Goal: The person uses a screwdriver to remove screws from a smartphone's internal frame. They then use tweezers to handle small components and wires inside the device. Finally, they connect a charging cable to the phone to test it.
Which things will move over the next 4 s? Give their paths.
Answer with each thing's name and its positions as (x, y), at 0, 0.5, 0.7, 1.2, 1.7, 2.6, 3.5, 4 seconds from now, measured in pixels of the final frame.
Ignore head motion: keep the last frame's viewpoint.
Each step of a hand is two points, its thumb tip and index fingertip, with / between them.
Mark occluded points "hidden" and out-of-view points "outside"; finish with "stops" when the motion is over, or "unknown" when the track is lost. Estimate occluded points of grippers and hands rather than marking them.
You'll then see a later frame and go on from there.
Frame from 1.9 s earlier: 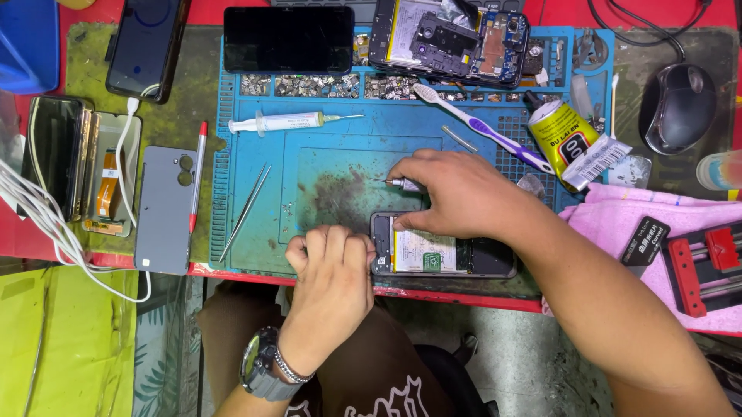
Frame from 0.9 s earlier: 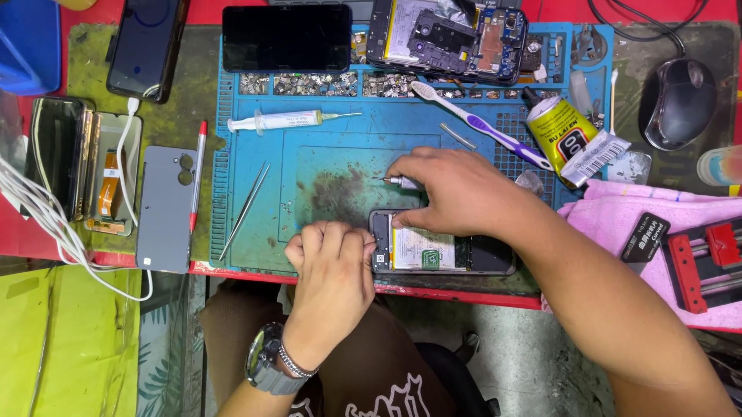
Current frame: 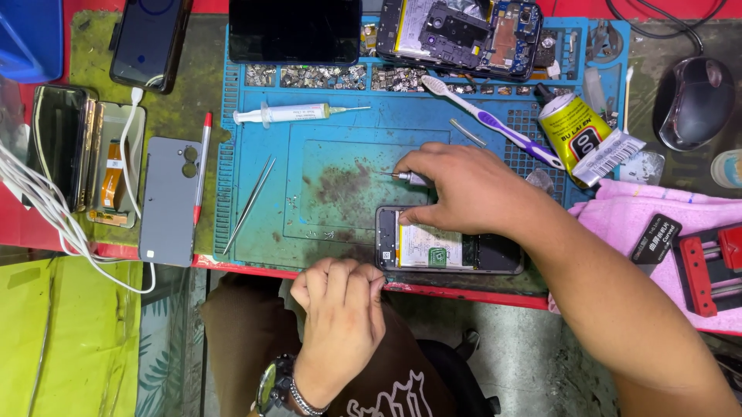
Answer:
left hand: (376, 281)/(373, 278) (376, 261)/(370, 242) (377, 253)/(377, 248) (363, 274)/(370, 274) (378, 263)/(375, 245) (385, 300)/(382, 294) (385, 284)/(381, 257) (369, 282)/(380, 268)

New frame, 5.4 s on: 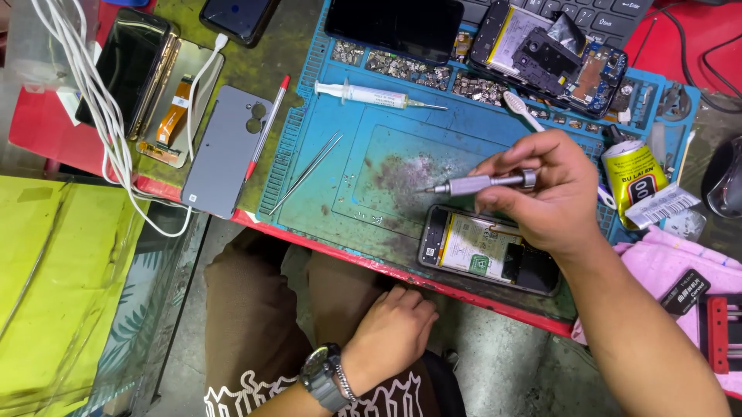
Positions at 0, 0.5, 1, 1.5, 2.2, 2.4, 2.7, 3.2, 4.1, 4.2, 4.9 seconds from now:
silver precision screwdriver: (478, 184) (479, 213) (474, 209) (422, 226) (419, 223) (427, 226) (431, 223) (435, 227) (467, 190) (456, 201) (433, 216)
left hand: (424, 320)/(424, 319) (415, 244)/(418, 219) (421, 245)/(429, 222) (426, 276)/(424, 254) (427, 271)/(424, 251) (424, 272)/(420, 266) (426, 274)/(425, 254) (421, 249)/(424, 220) (428, 233)/(428, 229) (425, 233)/(424, 227) (379, 228)/(383, 224)
right hand: (480, 199)/(505, 163) (461, 206)/(474, 211) (447, 215)/(449, 188) (425, 240)/(416, 219) (428, 235)/(419, 220) (422, 238)/(423, 209) (440, 228)/(420, 204) (448, 236)/(423, 212) (459, 213)/(474, 139) (452, 223)/(449, 165) (448, 244)/(422, 228)

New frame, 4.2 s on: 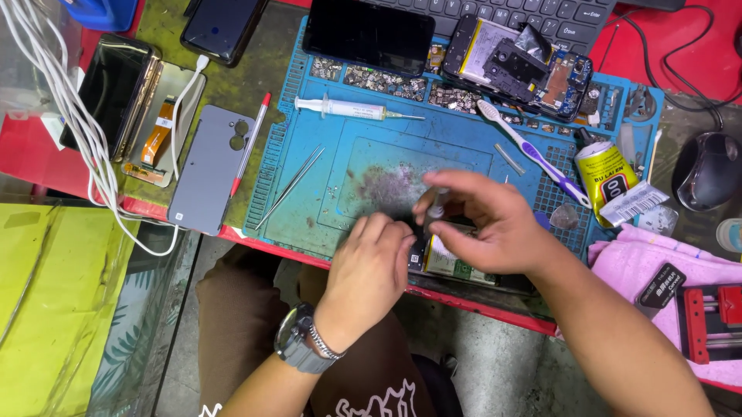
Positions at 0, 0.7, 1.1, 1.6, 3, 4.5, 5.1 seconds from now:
silver precision screwdriver: (435, 208) (412, 225) hidden hidden (445, 208) (433, 207) (421, 220)
left hand: (409, 241)/(408, 235) (365, 238)/(368, 234) (359, 244)/(364, 235) (401, 283)/(408, 257) (420, 256)/(418, 253) (340, 230)/(333, 230) (373, 264)/(378, 250)
right hand: (432, 230)/(425, 175) (429, 251)/(401, 237) (418, 278)/(400, 268) (417, 276)/(401, 253) (455, 218)/(453, 169) (431, 215)/(424, 178) (420, 232)/(416, 198)

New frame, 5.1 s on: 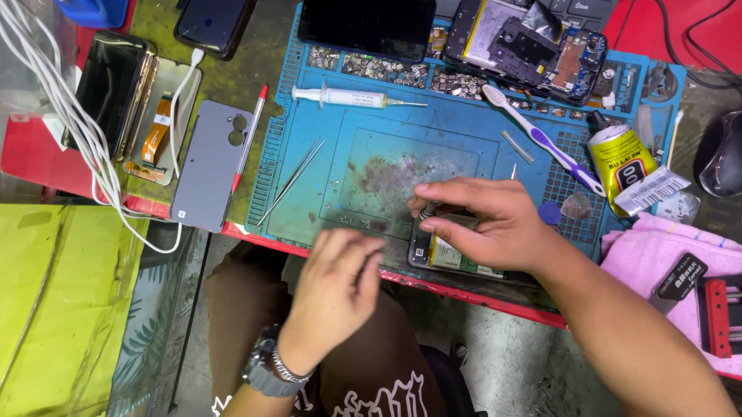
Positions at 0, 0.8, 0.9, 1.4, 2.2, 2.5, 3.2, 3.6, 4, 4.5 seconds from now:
silver precision screwdriver: (425, 213) hidden hidden hidden hidden hidden (420, 230) (407, 241) hidden hidden
left hand: (378, 259)/(382, 244) (399, 263)/(409, 233) (409, 262)/(422, 249) (399, 269)/(390, 258) (394, 330)/(406, 329) (410, 263)/(407, 244) (381, 237)/(381, 235) (342, 228)/(344, 222) (329, 227)/(341, 217) (391, 275)/(397, 246)
right hand: (424, 225)/(420, 191) (425, 250)/(396, 259) (419, 285)/(394, 273) (428, 269)/(403, 259) (435, 250)/(414, 243) (439, 239)/(416, 244) (420, 243)/(408, 212) (410, 263)/(394, 257) (409, 280)/(388, 288) (413, 295)/(391, 274)

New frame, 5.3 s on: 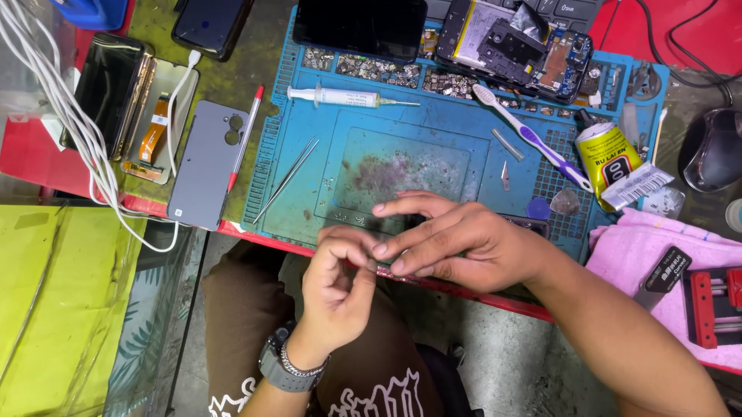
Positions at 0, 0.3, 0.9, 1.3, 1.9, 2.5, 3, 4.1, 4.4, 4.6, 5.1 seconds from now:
left hand: (365, 260)/(363, 266) (366, 267)/(377, 261) (364, 277)/(369, 277) (368, 285)/(371, 284) (408, 262)/(411, 258) (349, 228)/(349, 225) (403, 279)/(405, 247) (415, 271)/(416, 254) (401, 280)/(414, 257) (375, 284)/(394, 265) (379, 290)/(401, 273)
right hand: (419, 269)/(396, 272) (422, 266)/(398, 267) (423, 267)/(398, 272) (425, 264)/(399, 275) (427, 239)/(416, 218) (423, 244)/(406, 238) (429, 279)/(408, 275) (440, 285)/(418, 286) (445, 274)/(426, 272) stops

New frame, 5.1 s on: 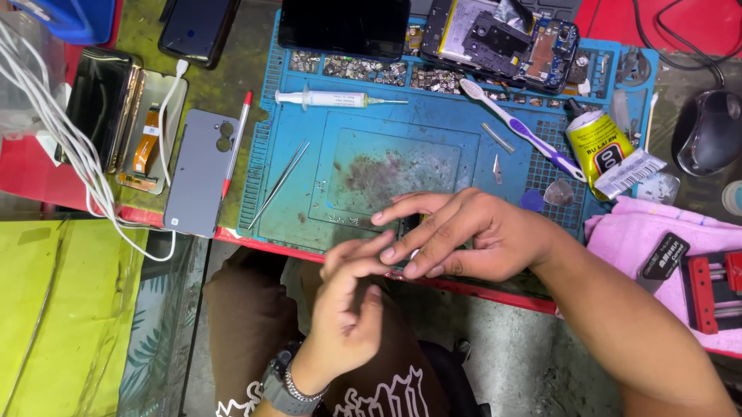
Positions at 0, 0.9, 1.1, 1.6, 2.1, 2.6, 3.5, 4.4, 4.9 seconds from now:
silver precision screwdriver: hidden (410, 237) (420, 205) (443, 137) (443, 142) (444, 139) (438, 136) (466, 162) (466, 162)
opened smartphone with white battery and green sticker: (464, 244) (464, 244) (464, 244) (464, 244) (464, 244) (464, 244) (464, 244) (499, 265) (452, 343)
left hand: (369, 289)/(389, 271) (410, 265)/(404, 257) (410, 260)/(408, 254) (334, 229)/(330, 233) (351, 248)/(354, 238) (409, 302)/(401, 276) (411, 306)/(407, 292) (444, 281)/(450, 202) (426, 323)/(410, 240)
right hand: (428, 273)/(408, 272) (424, 257)/(402, 255) (417, 252)/(402, 235) (440, 148)/(430, 116) (450, 155)/(436, 126) (441, 158)/(437, 128) (432, 159)/(429, 123) (545, 104)/(540, 86) (516, 317)/(520, 302)

